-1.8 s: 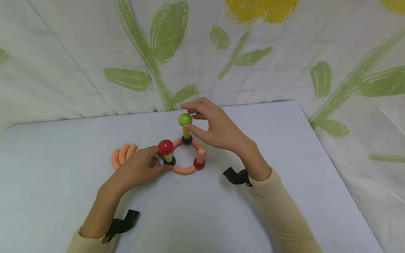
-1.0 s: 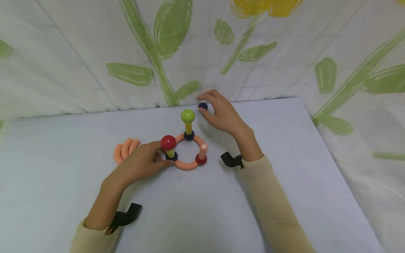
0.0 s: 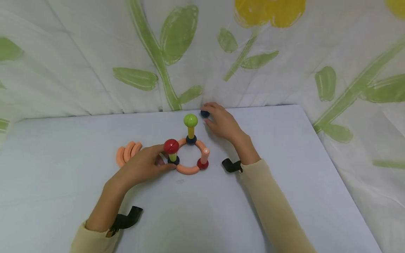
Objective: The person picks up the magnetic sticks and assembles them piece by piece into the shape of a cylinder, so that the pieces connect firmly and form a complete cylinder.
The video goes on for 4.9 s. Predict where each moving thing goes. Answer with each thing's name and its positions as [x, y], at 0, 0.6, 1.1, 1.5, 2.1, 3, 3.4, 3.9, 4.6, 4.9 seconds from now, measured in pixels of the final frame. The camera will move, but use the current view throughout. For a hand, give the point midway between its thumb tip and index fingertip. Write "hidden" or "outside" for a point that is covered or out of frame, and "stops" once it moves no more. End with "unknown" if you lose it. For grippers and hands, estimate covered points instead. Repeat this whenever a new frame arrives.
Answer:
dark blue magnetic ball: [205, 113] [206, 113] [206, 114] [207, 115] [208, 117] [213, 126] [213, 138] [211, 143] [210, 146] [210, 147]
right hand: [200, 114] [201, 115] [202, 115] [203, 115] [203, 117] [210, 131] [210, 142] [208, 147] [207, 150] [207, 152]

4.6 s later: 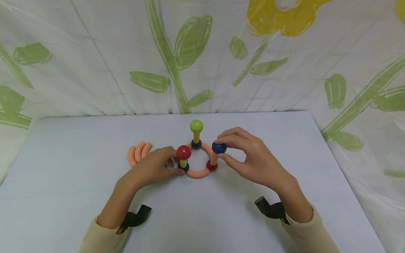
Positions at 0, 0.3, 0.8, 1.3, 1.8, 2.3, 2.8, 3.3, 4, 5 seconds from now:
right hand: [216, 152] [215, 154] [214, 154] [212, 155] [211, 155] [210, 153] [210, 150] [213, 160] [210, 168] [210, 165]

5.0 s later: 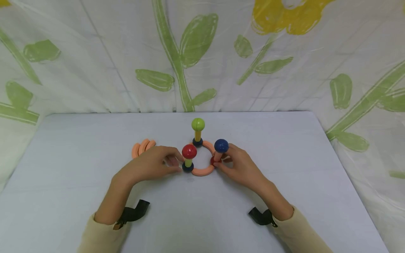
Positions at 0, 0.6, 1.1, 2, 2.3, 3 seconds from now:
curved peach magnetic stick: [150, 145] [152, 145] [155, 147] [161, 151] [165, 142] [179, 131]
left hand: [177, 166] [153, 148] [154, 148] [161, 149] [168, 139] [183, 126]

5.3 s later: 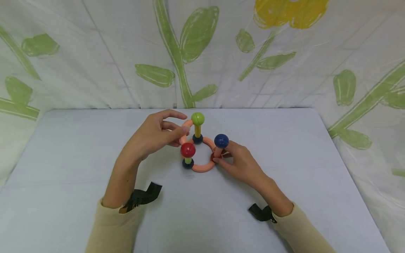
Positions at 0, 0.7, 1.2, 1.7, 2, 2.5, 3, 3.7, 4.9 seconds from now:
dark blue magnetic ball: [221, 141] [221, 140] [221, 140] [220, 140] [221, 139] [219, 135] [213, 133] [208, 133] [208, 124]
curved peach magnetic stick: [184, 129] [184, 130] [184, 130] [183, 130] [183, 134] [182, 142] [181, 148] [186, 154] [190, 158]
left hand: [185, 125] [182, 130] [191, 140] [190, 143] [187, 149] [175, 153] [173, 157] [177, 163] [179, 159]
right hand: [212, 159] [213, 159] [213, 160] [212, 161] [213, 160] [213, 156] [209, 152] [207, 148] [205, 145]

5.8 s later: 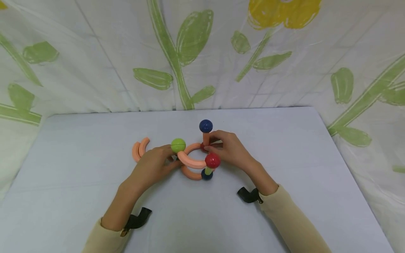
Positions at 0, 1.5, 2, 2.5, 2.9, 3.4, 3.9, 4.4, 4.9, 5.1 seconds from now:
curved peach magnetic stick: [142, 148] [147, 143] [154, 145] [163, 130] [175, 126] [180, 125] [183, 129] stops
left hand: [179, 161] [146, 145] [157, 143] [168, 127] [178, 123] [184, 122] [188, 127] stops
right hand: [203, 147] [211, 156] [210, 158] [210, 158] [209, 158] [208, 156] stops

